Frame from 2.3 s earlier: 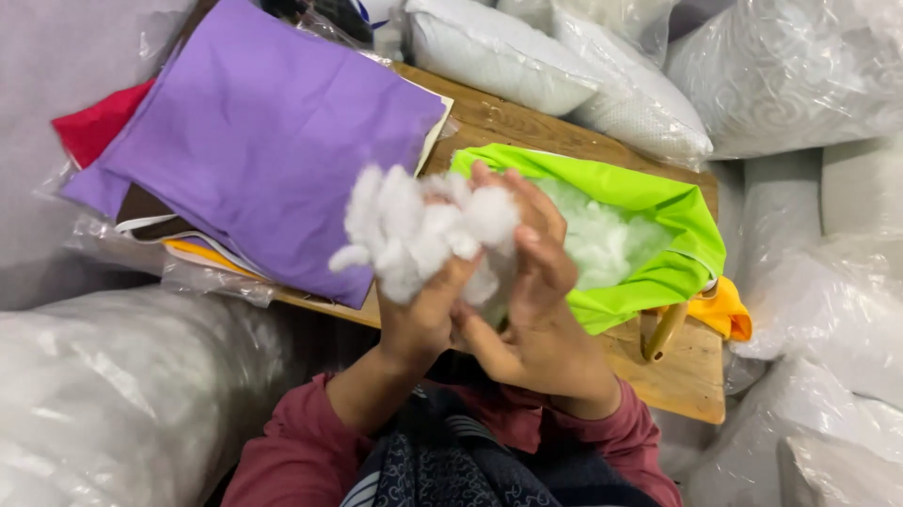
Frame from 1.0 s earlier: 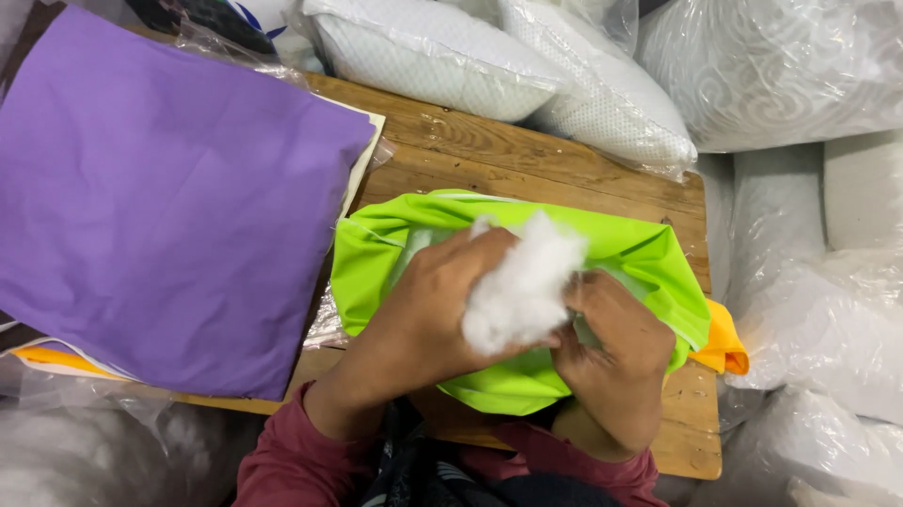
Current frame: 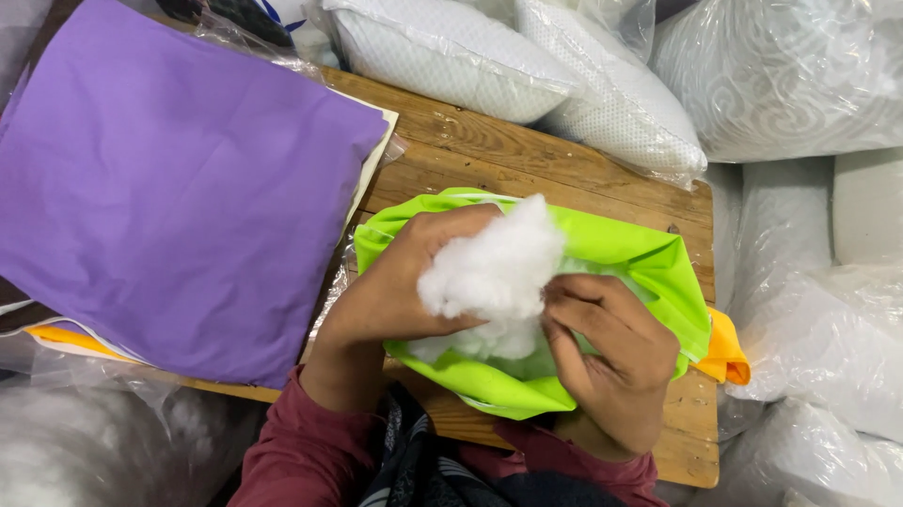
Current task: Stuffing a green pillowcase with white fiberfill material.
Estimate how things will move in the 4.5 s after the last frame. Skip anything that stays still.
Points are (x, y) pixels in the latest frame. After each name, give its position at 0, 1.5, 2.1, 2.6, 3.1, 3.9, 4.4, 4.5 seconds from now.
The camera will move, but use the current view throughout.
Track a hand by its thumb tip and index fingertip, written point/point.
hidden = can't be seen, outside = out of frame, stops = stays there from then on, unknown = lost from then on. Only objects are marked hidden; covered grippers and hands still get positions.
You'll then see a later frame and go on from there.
clump of white fiberfill: (494, 268) (397, 259) (476, 321) (430, 222) (482, 206) (468, 178) (424, 175) (362, 160)
left hand: (491, 320)/(514, 239) (497, 298)/(491, 242) (500, 308)/(502, 277) (466, 278)/(453, 218) (500, 256)/(470, 152) (519, 226)/(530, 200) (467, 223)/(457, 191) (433, 192)/(437, 182)
right hand: (551, 308)/(543, 309) (596, 320)/(581, 316) (602, 320)/(577, 326) (566, 302)/(567, 291) (584, 285)/(572, 296) (545, 315)/(578, 284) (639, 312)/(604, 301) (630, 313)/(602, 277)

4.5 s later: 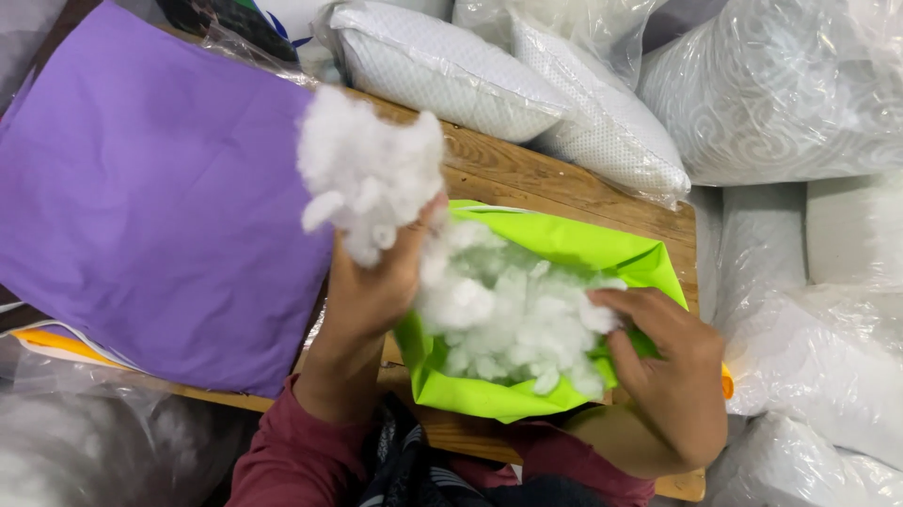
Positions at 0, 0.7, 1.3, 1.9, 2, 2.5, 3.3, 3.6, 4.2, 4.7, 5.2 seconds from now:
lime green pillowcase: (533, 313) (525, 304) (537, 292) (508, 270) stops
clump of white fiberfill: (370, 172) (468, 230) (450, 219) (456, 183) (451, 167) (510, 208) (537, 206) (467, 180) (514, 214) (535, 204) (355, 128)
left hand: (438, 204)/(441, 195) (426, 245)/(449, 227) (433, 213)/(431, 201) (490, 228)/(461, 150) (484, 219)/(442, 167) (515, 248)/(523, 222) (524, 248)/(520, 219) (473, 215)/(457, 175) (503, 254)/(501, 223) (524, 244)/(528, 197) (388, 175)/(383, 143)
right hand: (621, 326)/(595, 291) (547, 295)/(554, 253) (534, 300)/(543, 238) (577, 275)/(574, 247) (556, 291)/(574, 247) (540, 279)/(547, 274) (579, 287)/(618, 258) (629, 271)/(615, 250) (510, 284)/(525, 260) (548, 263)/(564, 261) (612, 252)/(603, 244)

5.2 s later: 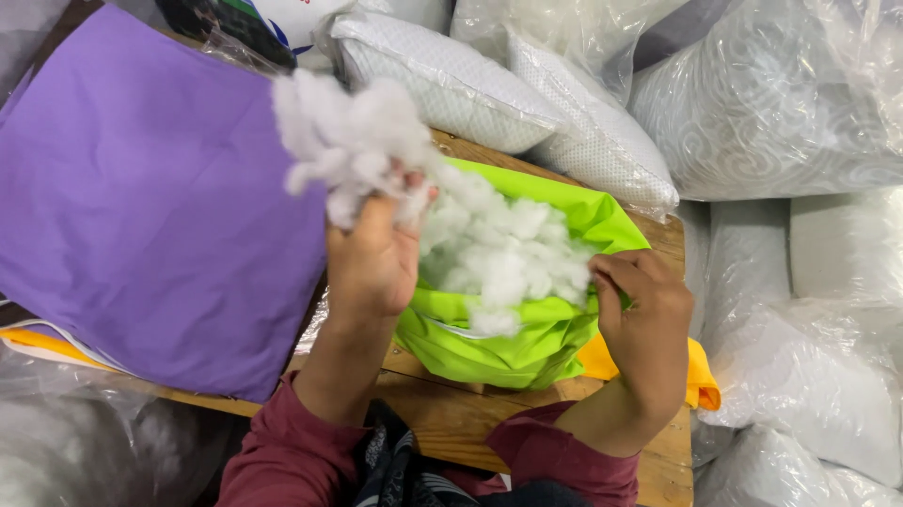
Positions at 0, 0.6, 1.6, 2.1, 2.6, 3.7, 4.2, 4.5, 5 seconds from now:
clump of white fiberfill: (353, 141) (544, 249) (521, 254) (513, 271) (533, 263) (543, 263) (545, 307) (560, 282) (505, 271)
left hand: (384, 187)/(379, 156) (505, 274)/(518, 241) (491, 259)/(505, 244) (516, 271)/(523, 251) (522, 243)/(521, 201) (469, 234)/(499, 169) (541, 260)/(558, 188) (478, 220)/(514, 167) (487, 325)/(495, 248)
right hand: (602, 264)/(593, 257) (599, 300)/(580, 284) (567, 294)/(610, 278) (567, 282)/(548, 264) (549, 286)/(563, 235) (586, 295)/(597, 252) (523, 317)/(538, 276) (571, 297)/(585, 277) (521, 288)/(507, 247)

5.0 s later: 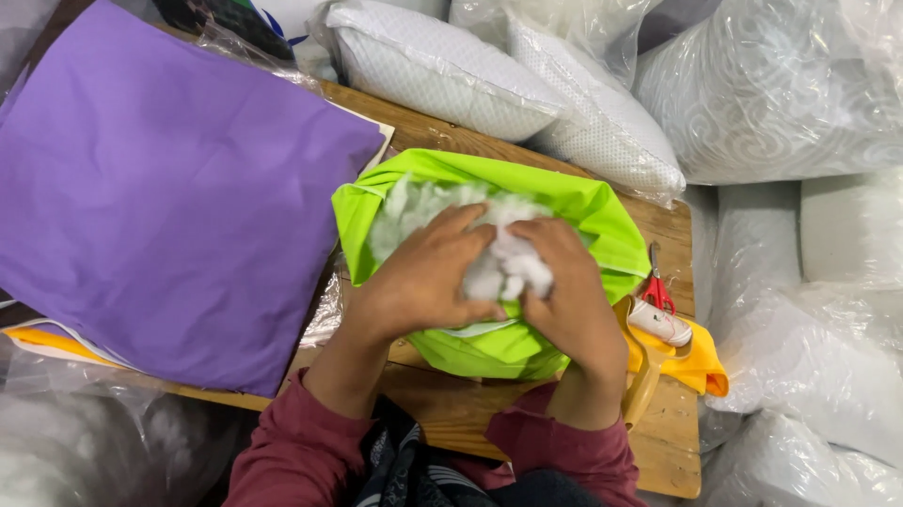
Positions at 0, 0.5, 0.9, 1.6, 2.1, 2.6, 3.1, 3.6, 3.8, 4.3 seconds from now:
lime green pillowcase: (494, 262) (521, 307) (509, 306) (518, 321) (584, 442) outside (627, 270) (485, 287) (482, 291) (469, 316)
clump of white fiberfill: (508, 261) (518, 279) (509, 261) (532, 290) (552, 455) outside hidden hidden hidden hidden
left hand: (491, 316)/(498, 238) (479, 283)/(481, 226) (341, 224)/(345, 189) (335, 224)/(377, 198) (318, 343)/(363, 302) (257, 409)/(264, 367) (171, 170)/(122, 248) (315, 375)/(323, 370) (313, 373)/(316, 372) (456, 487)/(451, 471)
right hand: (524, 278)/(510, 236) (560, 300)/(571, 246) (684, 337)/(712, 310) (739, 341)/(700, 300) outside/(824, 486) outside outside (569, 435)/(576, 424) (567, 447)/(580, 430) (579, 447)/(577, 431)

